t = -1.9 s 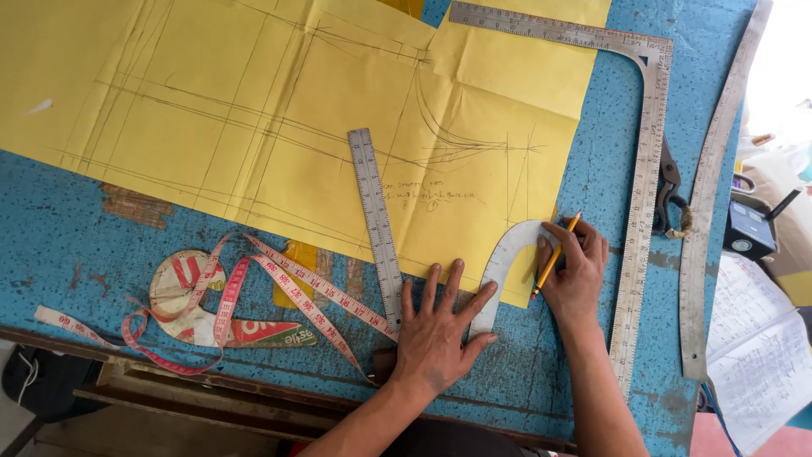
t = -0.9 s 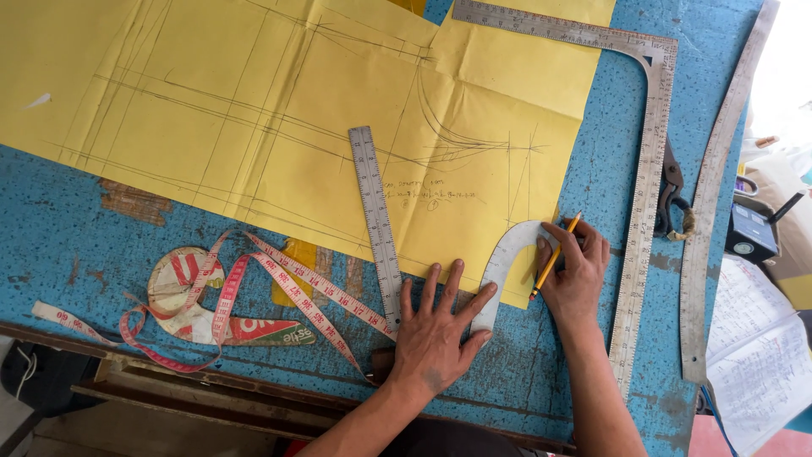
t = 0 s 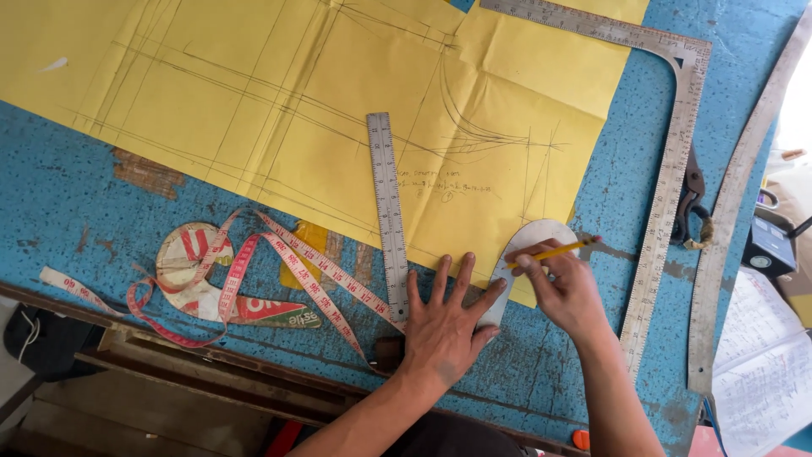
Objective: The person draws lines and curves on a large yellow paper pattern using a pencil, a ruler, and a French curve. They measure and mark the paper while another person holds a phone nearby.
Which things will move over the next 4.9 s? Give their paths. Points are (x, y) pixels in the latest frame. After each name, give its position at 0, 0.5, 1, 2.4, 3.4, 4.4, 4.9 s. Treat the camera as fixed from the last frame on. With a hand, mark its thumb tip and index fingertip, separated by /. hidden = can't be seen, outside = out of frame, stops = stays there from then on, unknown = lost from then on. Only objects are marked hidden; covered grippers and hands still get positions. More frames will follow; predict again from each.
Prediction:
yellow pencil: (556, 251) (522, 246) (592, 215) (426, 381) (418, 334) (413, 297) (413, 294)
white French curve: (516, 248) (519, 243) (521, 244) (542, 290) stops
short straight metal ruler: (388, 217) (388, 217) (388, 217) (428, 217) (436, 227) stops
left hand: (499, 327)/(505, 280) (501, 325)/(506, 280) (502, 326)/(509, 277) (407, 217)/(416, 209) (414, 234)/(422, 220) stops
right hand: (520, 258)/(508, 260) (497, 265)/(494, 265) (558, 216)/(551, 220) (403, 360)/(415, 333) (405, 312)/(419, 295) (403, 280)/(412, 255) (405, 277)/(412, 255)

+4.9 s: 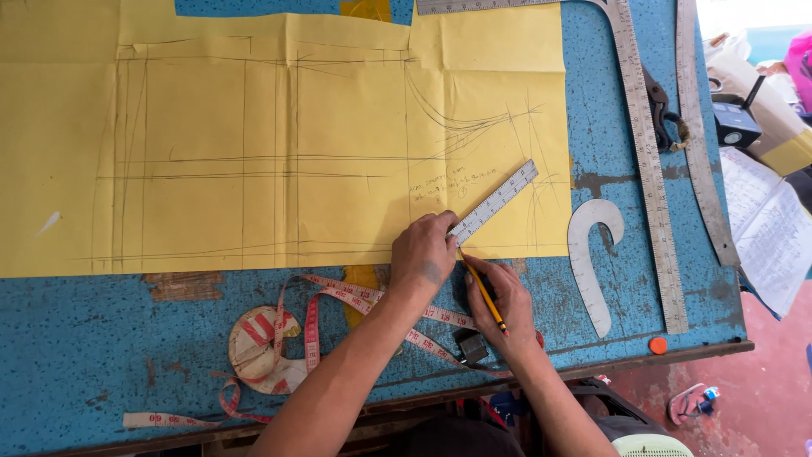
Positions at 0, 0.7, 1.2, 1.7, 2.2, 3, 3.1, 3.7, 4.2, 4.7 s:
yellow pencil: (482, 291) (482, 290) (530, 327) (538, 316) (534, 301) (532, 290) stops
short straight metal ruler: (471, 223) (472, 223) (434, 239) stops
left hand: (453, 238)/(456, 221) (451, 238)/(457, 224) (418, 238)/(433, 228) stops
right hand: (469, 279)/(465, 257) (468, 275)/(462, 258) (513, 310)/(504, 298) (523, 298)/(516, 283) (519, 286)/(516, 269) (515, 277)/(515, 254) (515, 278)/(516, 254) (519, 277)/(518, 255) (514, 276)/(515, 254) (513, 274)/(511, 253)

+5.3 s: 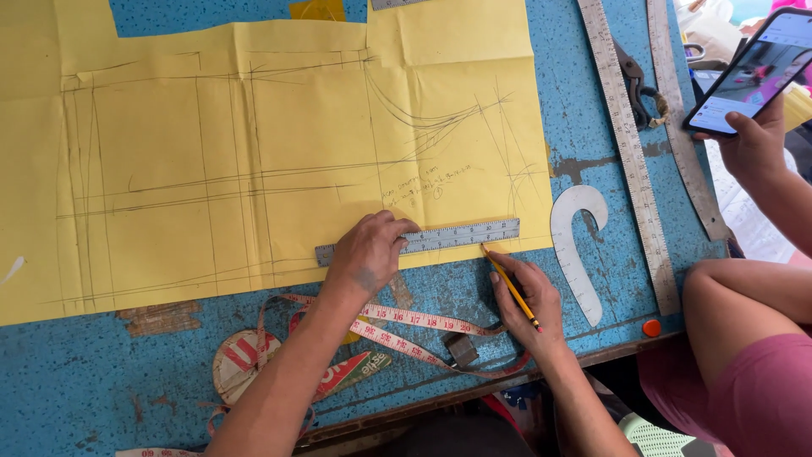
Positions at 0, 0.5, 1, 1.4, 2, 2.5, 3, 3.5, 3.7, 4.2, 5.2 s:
yellow pencil: (510, 287) (514, 287) (514, 287) (513, 287) (591, 310) (581, 306) (608, 298) (582, 179) (557, 145) (526, 150) (554, 160)
white French curve: (561, 227) (561, 227) (561, 227) (561, 227) (559, 229) (555, 227) (555, 227) (496, 131) (466, 100) (436, 152) (485, 191)
short straight metal ruler: (417, 241) (418, 241) (419, 241) (418, 241) (354, 220) (344, 216) (348, 219) (337, 195) stops
left hand: (402, 243)/(414, 232) (402, 243)/(414, 232) (403, 242)/(415, 231) (403, 242)/(415, 231) (330, 239)/(332, 219) (346, 243)/(331, 215) (370, 257)/(354, 226) (472, 345)/(487, 315) (421, 285)/(391, 252) (343, 209)/(292, 186) (495, 240)/(476, 226)
right hand: (494, 274)/(490, 252) (498, 273)/(494, 251) (496, 272)/(493, 252) (496, 271)/(491, 253) (569, 292)/(597, 276) (565, 289)/(590, 288) (593, 273)/(603, 273) (550, 174)/(570, 162) (523, 140)/(541, 125) (497, 156)/(497, 139) (531, 176)/(528, 148)

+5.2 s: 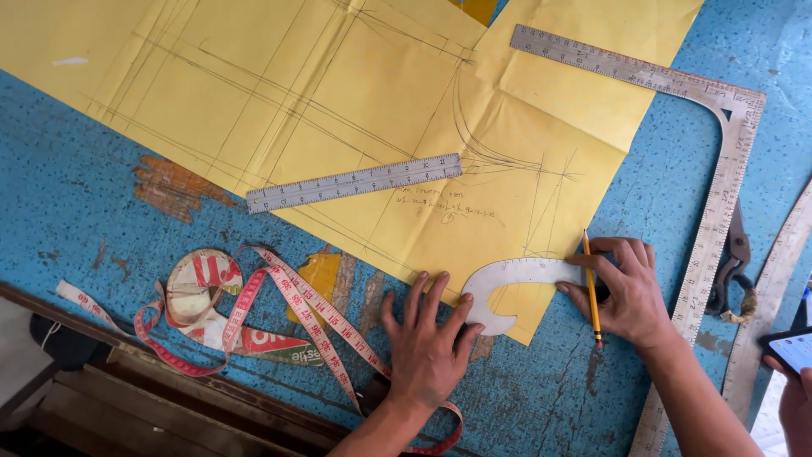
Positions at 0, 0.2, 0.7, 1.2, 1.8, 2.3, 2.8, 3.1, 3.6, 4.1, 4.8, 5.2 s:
yellow pencil: (591, 287) (590, 287) (589, 286) (587, 285) (587, 285) (595, 290) (593, 280) (567, 286) (573, 291) (594, 279) (602, 273) (607, 270)
white French curve: (506, 272) (506, 272) (503, 272) (502, 271) (501, 272) (507, 272) (505, 272) (496, 272) (503, 268) (528, 273) stops
left hand: (481, 326)/(473, 301) (481, 333)/(471, 302) (480, 341)/(469, 301) (478, 340)/(468, 300) (479, 341)/(469, 300) (508, 347)/(494, 298) (530, 342)/(503, 283) (527, 346)/(503, 291) (532, 344)/(505, 282) (520, 331)/(506, 283) (514, 333)/(499, 281) (519, 335)/(512, 279)
right hand: (559, 287)/(573, 259) (559, 282)/(571, 257) (560, 281)/(569, 257) (559, 280)/(567, 256) (558, 278)/(569, 256) (564, 282)/(571, 253) (569, 265)/(560, 245) (544, 270)/(542, 254) (546, 273)/(546, 254) (569, 274)/(571, 243) (576, 273)/(580, 238) (581, 265)/(582, 233)

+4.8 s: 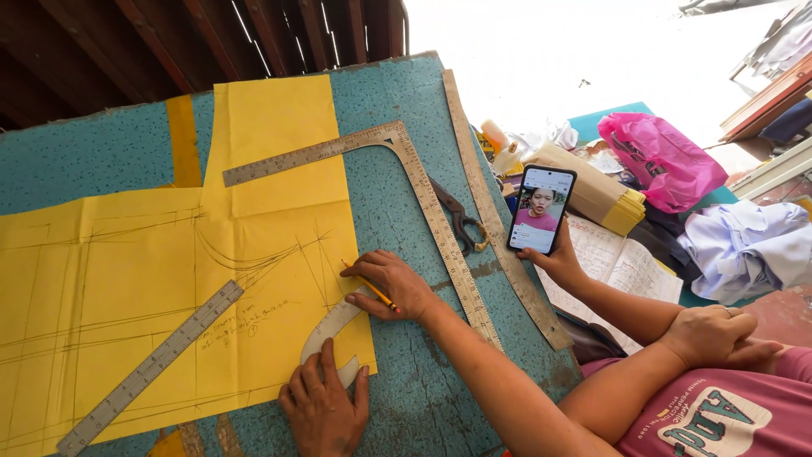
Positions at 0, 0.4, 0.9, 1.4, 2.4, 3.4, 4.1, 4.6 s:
yellow pencil: (370, 286) (370, 282) (375, 258) (318, 305) (318, 301) (376, 311) (375, 344) (368, 360)
white French curve: (330, 324) (326, 325) (328, 321) (322, 327) (321, 332) (333, 339) (341, 372) (340, 377)
left hand: (365, 370)/(327, 342) (368, 369)/(333, 333) (365, 364)/(326, 331) (363, 362)/(325, 335) (364, 362)/(326, 332) (339, 367)/(310, 364) (327, 392)/(326, 387) (349, 391)/(328, 386)
right hand: (350, 299)/(343, 275) (347, 292)/(341, 270) (351, 268)/(347, 265) (302, 332)/(302, 332) (307, 328)/(303, 330) (359, 306)/(350, 295) (359, 340)/(349, 322) (348, 358)/(342, 337)

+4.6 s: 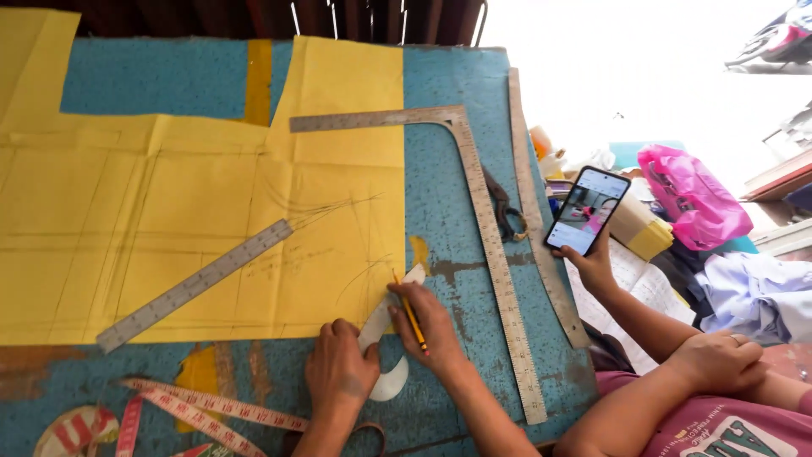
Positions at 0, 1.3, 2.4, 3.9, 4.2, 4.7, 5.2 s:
yellow pencil: (410, 312) (425, 263) (392, 286) (391, 285) (371, 284) (343, 288) (359, 265)
white French curve: (376, 326) (373, 285) (345, 304) (345, 304) (343, 310) (341, 323) (345, 313)
left hand: (376, 343)/(357, 335) (344, 404)/(339, 395) (344, 372)/(338, 335) (348, 370)/(337, 336) (351, 370)/(339, 334) stops
right hand: (392, 307)/(389, 287) (407, 262)/(405, 253) (371, 287)/(372, 274) (370, 287)/(369, 271) (346, 294)/(338, 288) (329, 308)/(333, 316) (346, 283)/(342, 291)

